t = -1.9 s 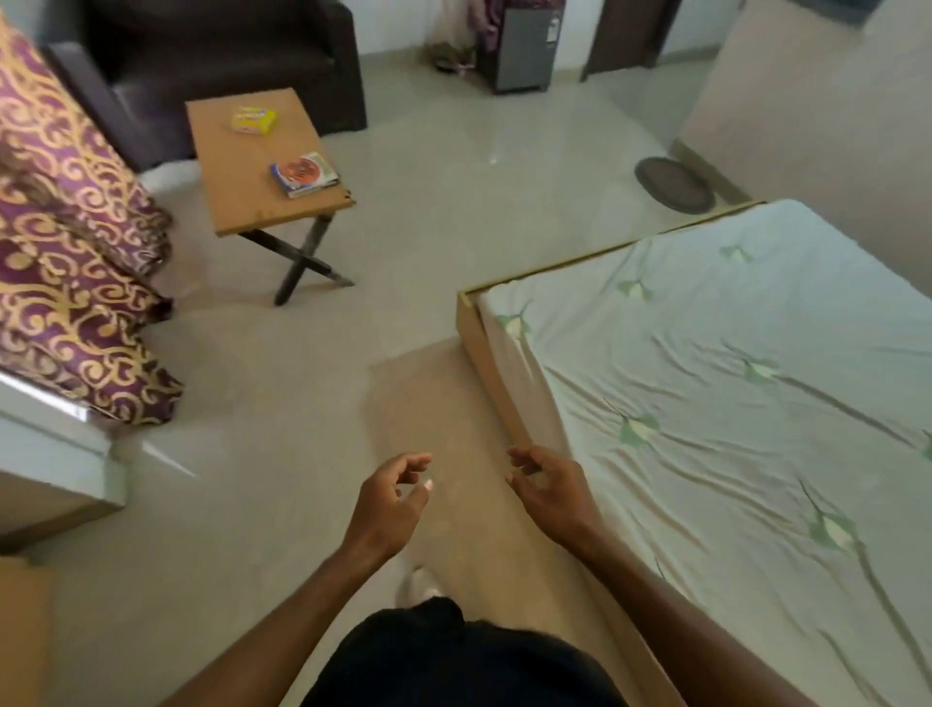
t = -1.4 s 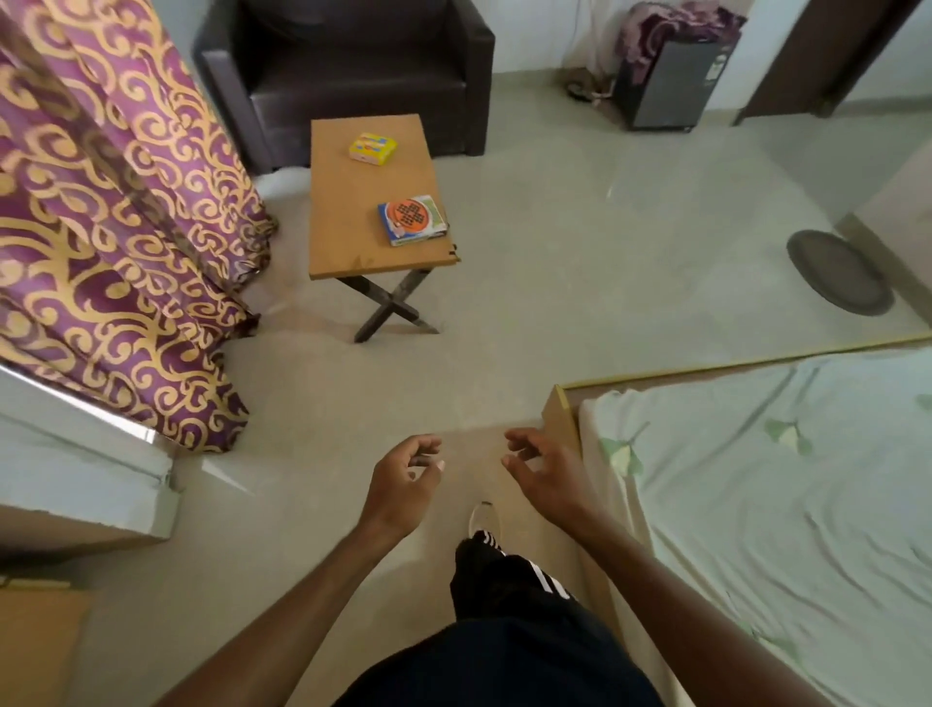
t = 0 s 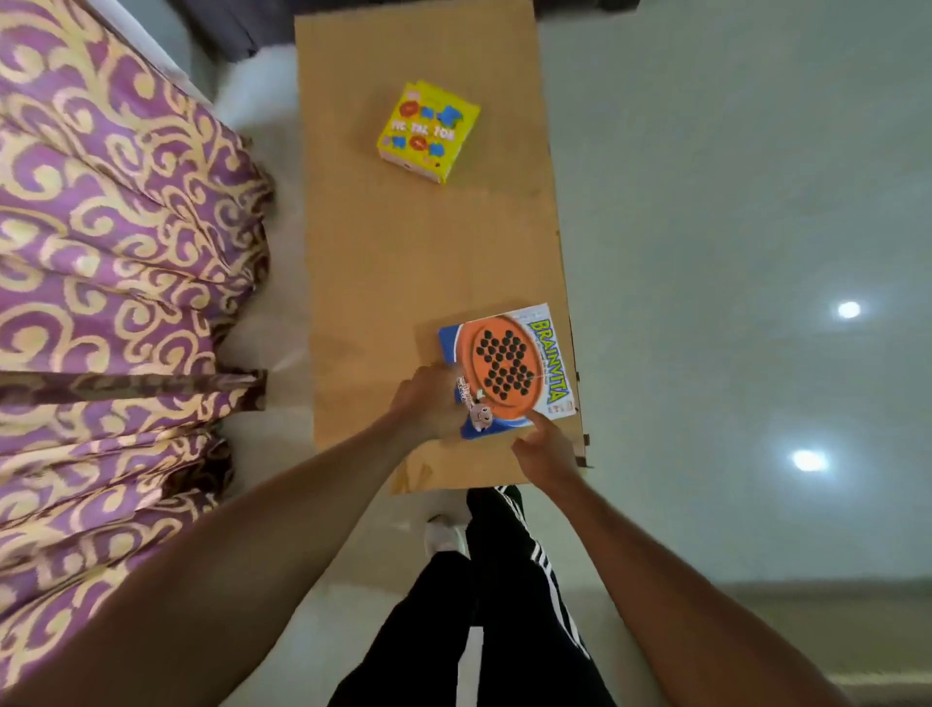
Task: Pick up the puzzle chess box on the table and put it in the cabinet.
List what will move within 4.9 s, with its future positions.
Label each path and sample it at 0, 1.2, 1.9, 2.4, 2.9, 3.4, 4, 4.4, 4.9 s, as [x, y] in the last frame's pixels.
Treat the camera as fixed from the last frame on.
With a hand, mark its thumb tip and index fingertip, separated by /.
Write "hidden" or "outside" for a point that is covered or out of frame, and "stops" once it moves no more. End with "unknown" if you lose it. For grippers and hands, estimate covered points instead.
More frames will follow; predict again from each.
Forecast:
Brainvita puzzle box: [507, 369] [470, 457] outside outside outside outside outside outside hidden
left hand: [468, 405]/[468, 382] [440, 516]/[412, 471] outside outside outside outside unknown
right hand: [521, 446]/[525, 411] [520, 480]/[507, 426] outside outside outside outside outside unknown

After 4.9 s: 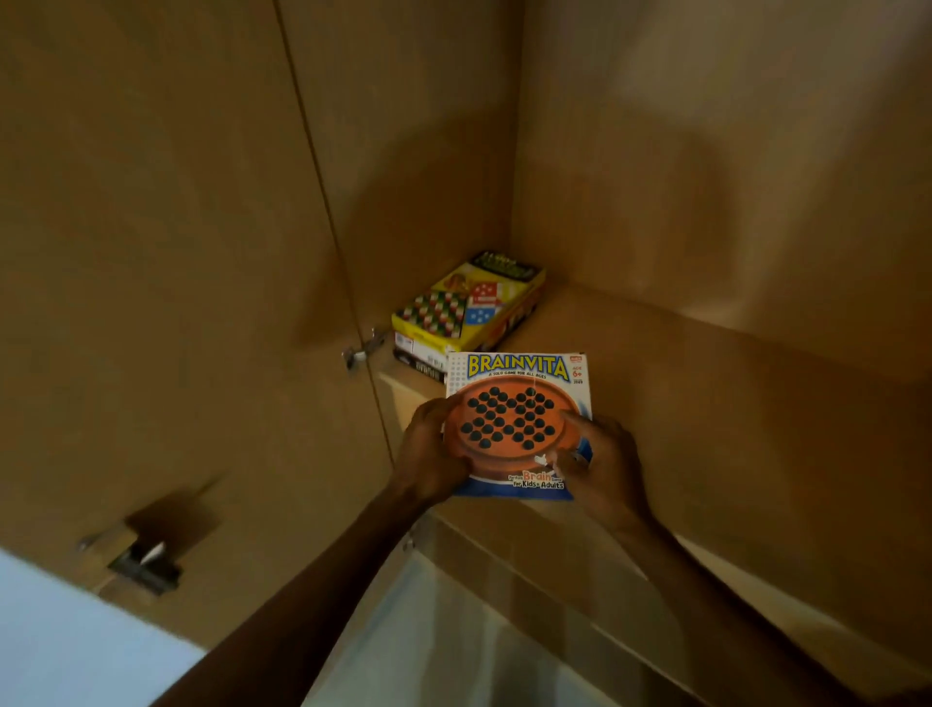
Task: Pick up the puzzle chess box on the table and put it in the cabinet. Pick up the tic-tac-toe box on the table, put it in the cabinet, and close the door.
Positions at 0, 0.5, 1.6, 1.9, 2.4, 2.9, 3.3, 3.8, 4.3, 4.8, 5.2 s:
Brainvita puzzle box: [517, 423] [501, 306] [475, 283] [475, 283] hidden hidden hidden hidden hidden hidden hidden
left hand: [474, 452]/[469, 397] [474, 327]/[476, 306] [401, 482]/[401, 466] outside/[289, 698] unknown
right hand: [558, 454]/[566, 416] [520, 327]/[520, 318] [459, 446]/[450, 424] [373, 632]/[356, 605] outside unknown

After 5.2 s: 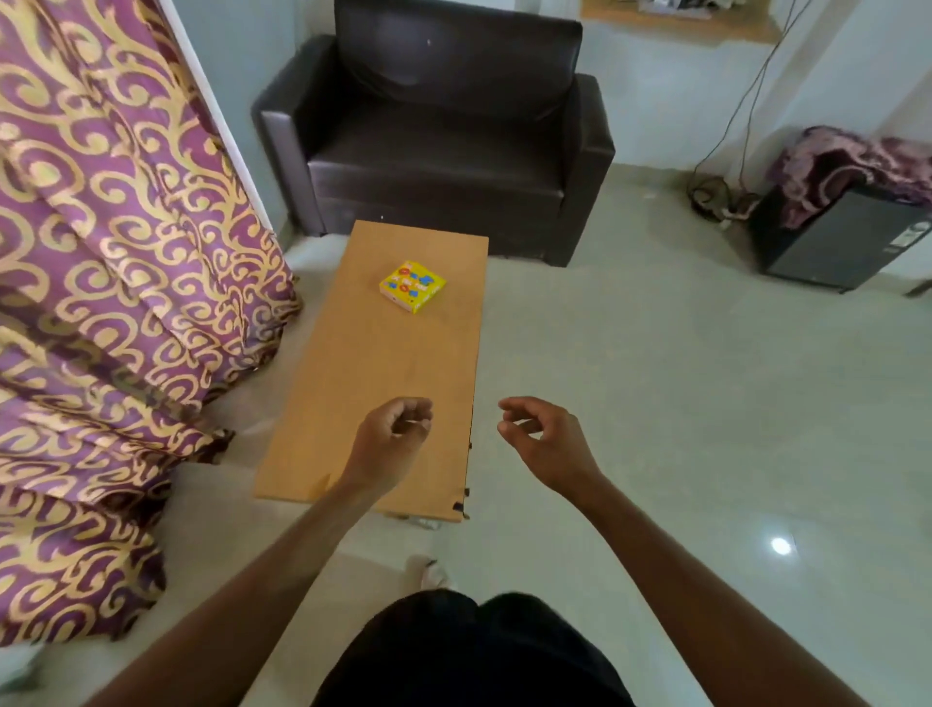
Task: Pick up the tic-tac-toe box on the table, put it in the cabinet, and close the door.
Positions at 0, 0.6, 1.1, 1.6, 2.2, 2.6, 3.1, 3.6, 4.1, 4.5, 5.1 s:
yellow tic-tac-toe box: [412, 286] [412, 286] [414, 283] [396, 288] [292, 499] outside outside hidden hidden hidden hidden
left hand: [425, 422]/[431, 409] [388, 273]/[390, 266] [406, 278]/[390, 271] [399, 298]/[377, 293] [320, 525]/[272, 541] outside outside unknown
right hand: [500, 423]/[498, 406] [444, 262]/[443, 259] [425, 287]/[421, 280] [418, 280]/[400, 270] [337, 474]/[287, 470] outside outside unknown

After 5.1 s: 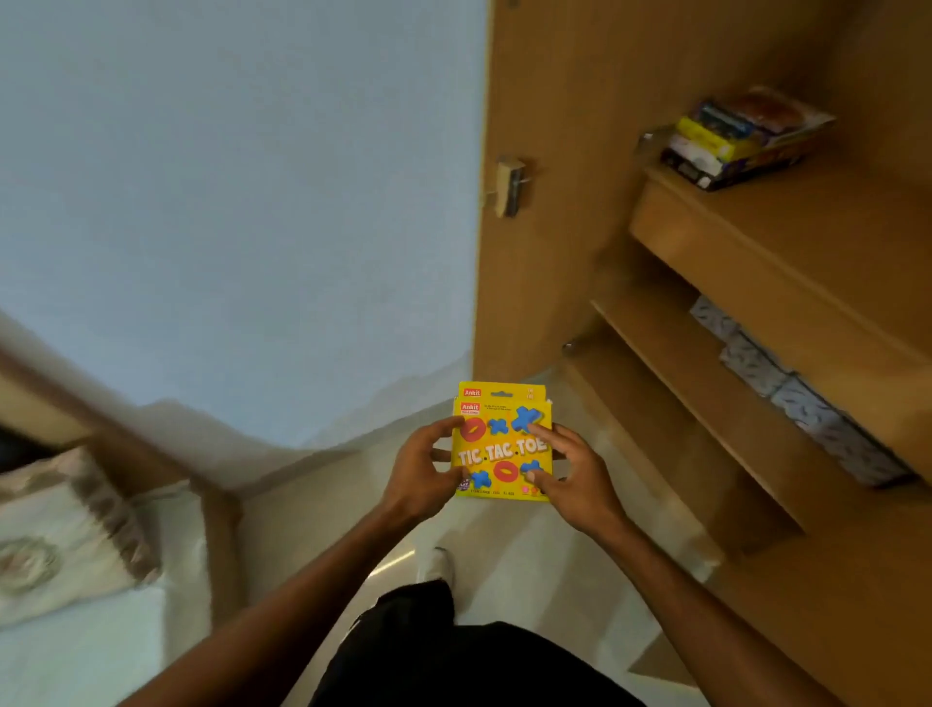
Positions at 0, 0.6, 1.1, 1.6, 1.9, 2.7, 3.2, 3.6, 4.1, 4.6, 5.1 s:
yellow tic-tac-toe box: [502, 442] [714, 258] [795, 128] [765, 89] [750, 82] [746, 91] stops
left hand: [466, 473]/[462, 420] [674, 271]/[688, 238] [763, 153]/[779, 114] [727, 103]/[742, 88] [710, 109]/[727, 79] [713, 149]/[722, 132] [675, 224]/[684, 213] [591, 254]/[602, 240] [682, 432]/[705, 414] outside outside
right hand: [529, 476]/[529, 427] [725, 286]/[742, 257] [803, 150]/[819, 128] [766, 117]/[768, 103] [751, 115]/[752, 96] [766, 147]/[766, 136] [739, 234]/[744, 221] [643, 281]/[648, 268] [774, 504]/[782, 481] outside outside

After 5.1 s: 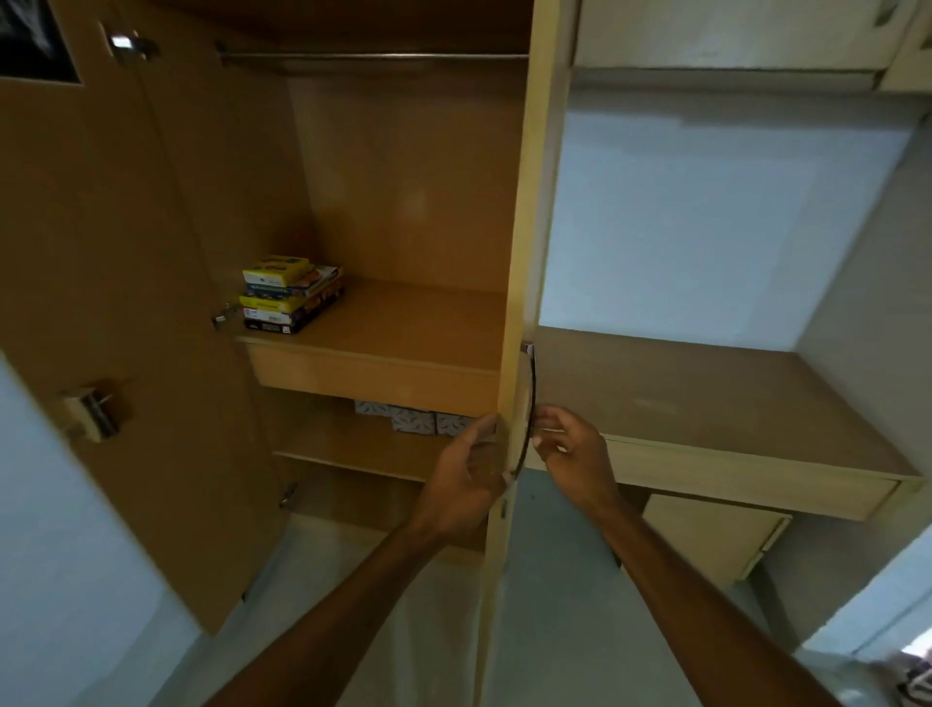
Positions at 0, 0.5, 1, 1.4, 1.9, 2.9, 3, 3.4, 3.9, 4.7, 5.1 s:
wooden cabinet door with keyhole: [524, 306] [445, 251] [437, 230] [434, 217] [421, 204] [341, 182] stops
wooden cabinet door with latch and poster: [116, 321] [116, 321] [116, 321] [116, 321] [116, 321] [116, 321] [45, 212] outside [86, 236] [230, 193] [253, 197]
left hand: [516, 471]/[500, 414] [342, 388]/[345, 342] [319, 327]/[326, 290] [336, 307]/[341, 274] [345, 294]/[352, 264] [110, 373]/[98, 362] [51, 365]/[22, 356] [10, 348]/outside [145, 319]/[147, 311] [308, 287]/[310, 279] [327, 282]/[335, 266]
right hand: [537, 437]/[528, 413] [372, 366]/[373, 367] [346, 309]/[352, 317] [353, 294]/[360, 301] [358, 286]/[364, 292] [172, 363]/[174, 351] [136, 358]/[137, 345] [83, 356]/[91, 340] [161, 350]/[188, 333] [320, 290]/[363, 258] [341, 281]/[382, 244]

